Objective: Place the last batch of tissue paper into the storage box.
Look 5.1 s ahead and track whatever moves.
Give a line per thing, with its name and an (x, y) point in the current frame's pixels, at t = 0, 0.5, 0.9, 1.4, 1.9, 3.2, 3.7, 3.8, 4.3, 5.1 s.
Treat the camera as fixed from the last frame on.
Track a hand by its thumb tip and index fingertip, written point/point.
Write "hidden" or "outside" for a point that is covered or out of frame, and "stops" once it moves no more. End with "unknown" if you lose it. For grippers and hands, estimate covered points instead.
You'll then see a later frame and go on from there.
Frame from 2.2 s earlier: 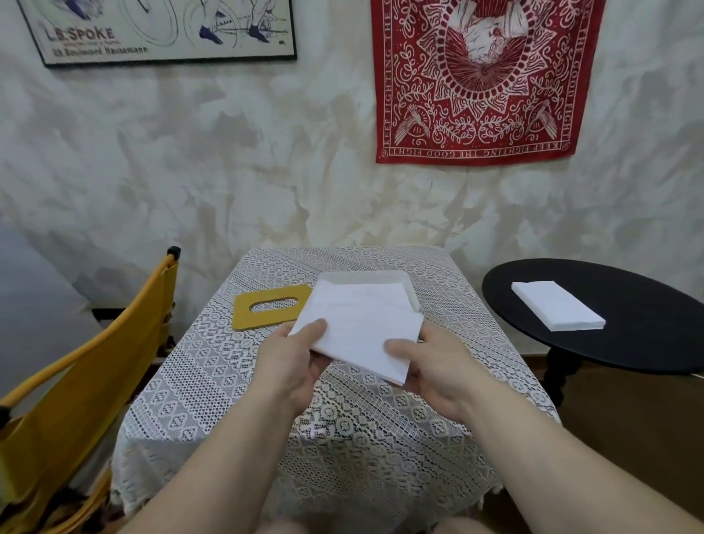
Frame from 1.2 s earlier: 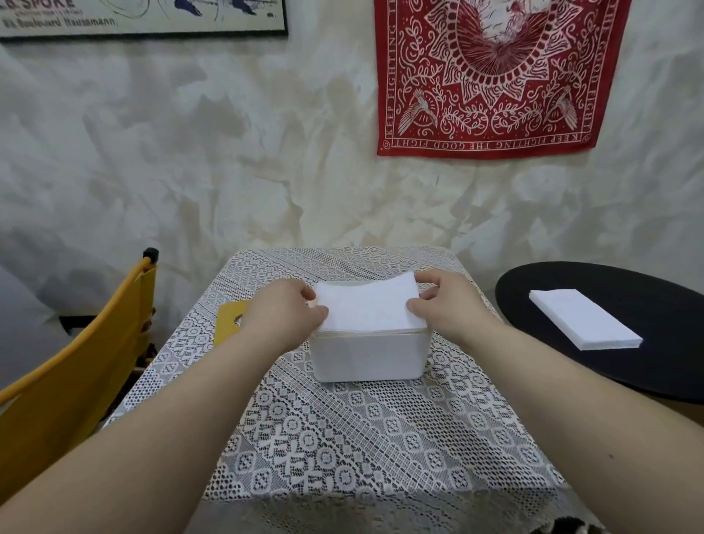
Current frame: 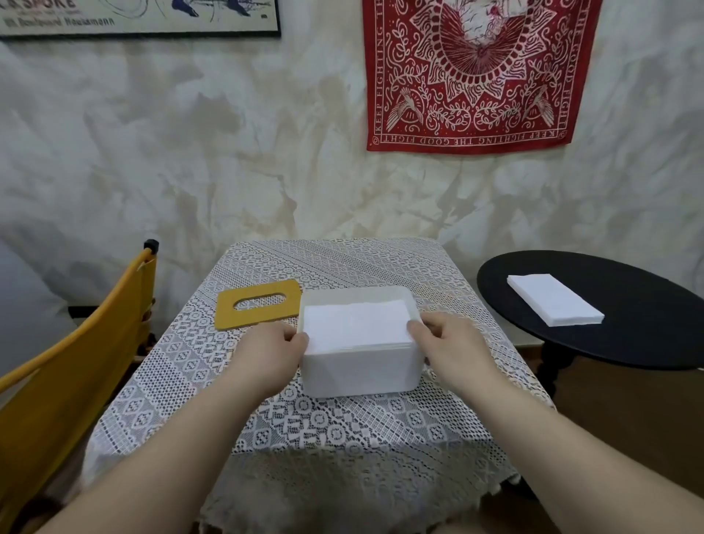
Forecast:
white tissue batch: (357, 325) (359, 348) (361, 356) (348, 372) (351, 379) (357, 332) (357, 328) (356, 327) (346, 330) (346, 330)
white plastic storage box: (360, 345) (360, 353) (361, 357) (363, 367) (367, 366) (358, 348) (358, 346) (357, 346) (346, 335) (346, 335)
left hand: (298, 332)/(298, 349) (308, 337)/(312, 316) (310, 350)/(309, 319) (314, 364)/(298, 323) (320, 340)/(306, 322) (316, 329)/(319, 330) (327, 368)/(330, 357) (329, 365)/(329, 360) (333, 363)/(327, 357) (529, 304)/(537, 302)
right hand: (411, 320)/(404, 327) (389, 371)/(387, 352) (364, 413)/(370, 416) (343, 403)/(338, 331) (332, 422)/(329, 339) (380, 379)/(386, 370) (403, 356)/(404, 354) (403, 353)/(407, 354) (406, 351)/(402, 343) (558, 318)/(552, 309)

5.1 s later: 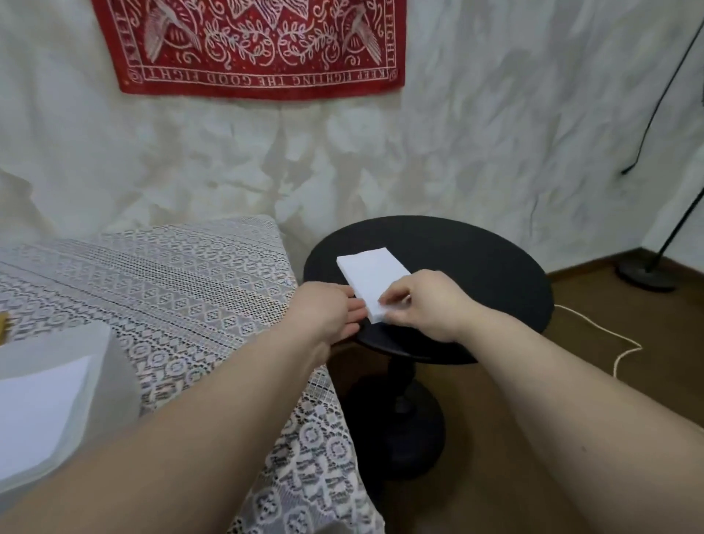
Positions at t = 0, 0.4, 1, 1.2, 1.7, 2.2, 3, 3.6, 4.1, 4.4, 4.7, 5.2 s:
white tissue batch: (375, 277) (375, 280) (373, 279) (374, 279) (374, 277) (373, 278) (386, 257) (309, 312) (253, 421) (157, 388) outside outside
left hand: (341, 302)/(357, 294) (343, 311)/(362, 301) (342, 310)/(359, 300) (343, 311)/(360, 299) (348, 306)/(364, 292) (348, 298)/(363, 294) (375, 279)/(381, 274) (294, 324)/(289, 288) (233, 401)/(230, 367) (75, 351)/(57, 332) outside outside
right hand: (380, 313)/(377, 298) (383, 305)/(380, 307) (380, 306)/(378, 308) (383, 298)/(384, 303) (372, 315)/(379, 306) (396, 277)/(391, 284) (402, 280)/(399, 304) (326, 345)/(306, 323) (279, 427)/(259, 389) (239, 429)/(233, 417) (45, 381)/(30, 367) (21, 403)/(41, 327)

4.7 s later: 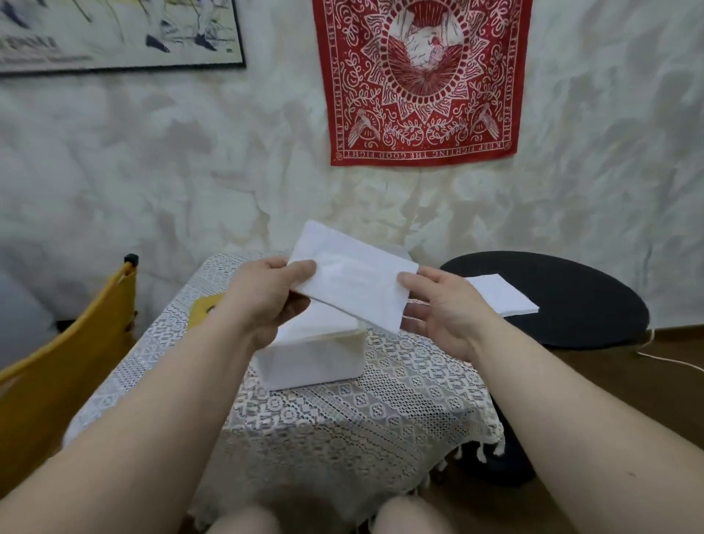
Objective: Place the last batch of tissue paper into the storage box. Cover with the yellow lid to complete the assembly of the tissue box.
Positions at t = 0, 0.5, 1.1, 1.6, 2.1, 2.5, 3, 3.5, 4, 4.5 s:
white tissue batch: (352, 275) (298, 308) (301, 315) (300, 320) (299, 323) (287, 319) (293, 322) (303, 309) (309, 306) (304, 302)
white plastic storage box: (311, 348) (311, 348) (311, 348) (311, 348) (311, 348) (311, 348) (306, 343) (311, 330) (315, 326) (317, 325)
left hand: (313, 266)/(311, 270) (257, 317)/(251, 312) (259, 326)/(253, 308) (288, 345)/(288, 340) (287, 341)/(274, 352) (264, 314)/(264, 307) (261, 330)/(268, 305) (269, 320)/(267, 293) (276, 311)/(271, 292) (169, 302)/(163, 291)
right hand: (394, 281)/(388, 276) (347, 304)/(347, 277) (349, 310)/(344, 289) (326, 348)/(334, 342) (328, 340)/(341, 342) (284, 336)/(295, 304) (277, 358)/(281, 313) (341, 310)/(349, 298) (343, 304)/(354, 296) (181, 304)/(203, 290)

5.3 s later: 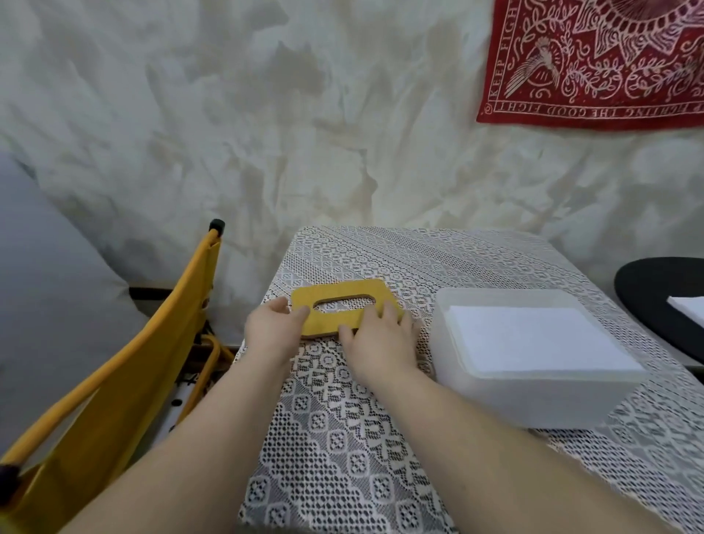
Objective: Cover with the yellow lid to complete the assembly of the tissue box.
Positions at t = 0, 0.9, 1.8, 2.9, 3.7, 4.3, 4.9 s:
white tissue batch: (537, 338) (537, 338) (537, 338) (520, 320) (529, 340) (524, 348) (550, 356)
white plastic storage box: (532, 360) (532, 360) (532, 360) (506, 371) (529, 399) (524, 400) (549, 411)
yellow slotted lid: (344, 305) (294, 285) (539, 317) (516, 321) (525, 341) (522, 349) (548, 356)
left hand: (307, 303)/(286, 297) (231, 313)/(211, 287) (454, 345)/(447, 318) (434, 315)/(434, 303) (457, 310)/(464, 324) (474, 333)/(474, 310) (531, 398)/(474, 345)
right hand: (345, 319)/(371, 301) (359, 295)/(364, 271) (606, 304)/(604, 311) (602, 340)/(581, 349) (646, 364)/(624, 379) (584, 331)/(570, 343) (639, 401)/(581, 340)

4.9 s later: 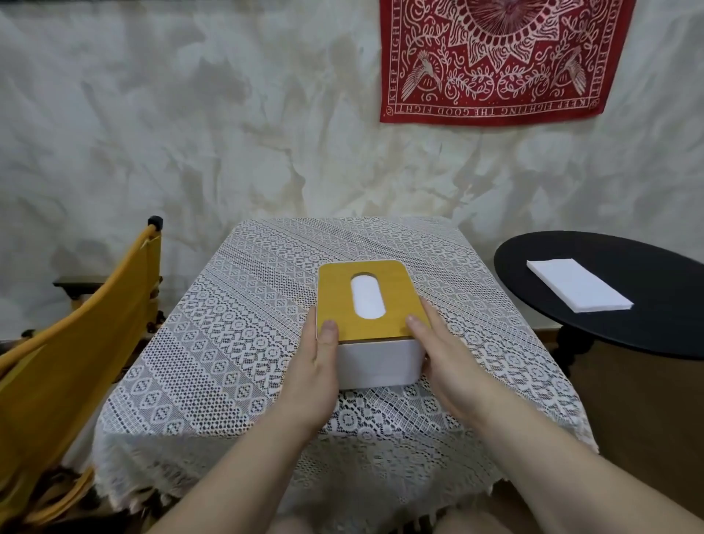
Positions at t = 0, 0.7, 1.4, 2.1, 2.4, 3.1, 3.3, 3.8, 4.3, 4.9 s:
left hand: (331, 320)/(323, 295) (327, 303)/(340, 310) (323, 264)/(311, 272) (331, 258)/(334, 268) (342, 311)/(351, 305) (344, 318)/(350, 304) (350, 317)/(359, 306) (358, 328)/(360, 314) (315, 302)/(303, 288) (314, 313)/(324, 314)
right hand: (403, 317)/(403, 287) (414, 298)/(392, 309) (399, 257)/(409, 275) (387, 255)/(388, 268) (410, 291)/(394, 298) (402, 308)/(399, 302) (399, 313)/(409, 305) (409, 285)/(420, 281) (413, 313)/(405, 309) (423, 304)/(409, 312)

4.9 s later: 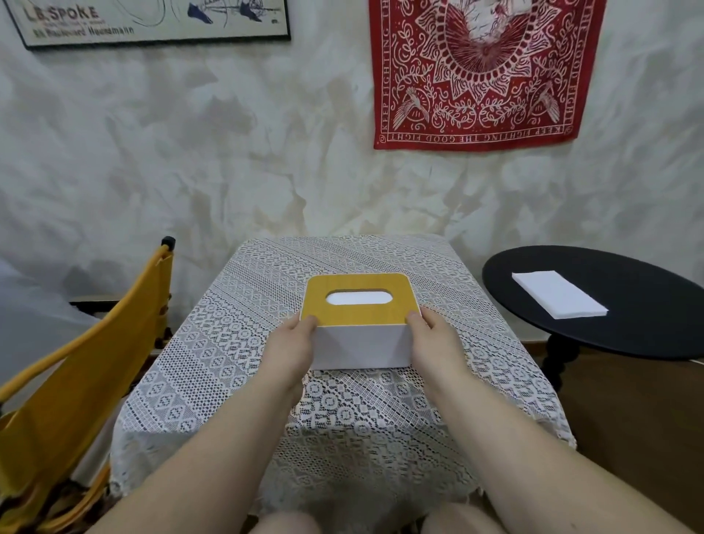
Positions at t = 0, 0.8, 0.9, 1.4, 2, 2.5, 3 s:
white tissue batch: (359, 297) (363, 210) (359, 207) (346, 198) (345, 209) stops
white plastic storage box: (361, 331) (366, 230) (362, 225) (347, 213) (346, 223) stops
yellow slotted lid: (359, 297) (363, 210) (359, 207) (346, 198) (345, 209) stops
left hand: (313, 319)/(323, 320) (334, 232)/(342, 228) (330, 225)/(337, 216) (320, 206)/(329, 190) (320, 216)/(329, 200) (323, 225)/(311, 224) (303, 300)/(284, 285)
right hand: (411, 310)/(399, 318) (398, 219)/(386, 218) (392, 215)/(381, 209) (377, 212)/(369, 205) (372, 223)/(362, 216) (373, 222)/(386, 224) (356, 299)/(371, 284)

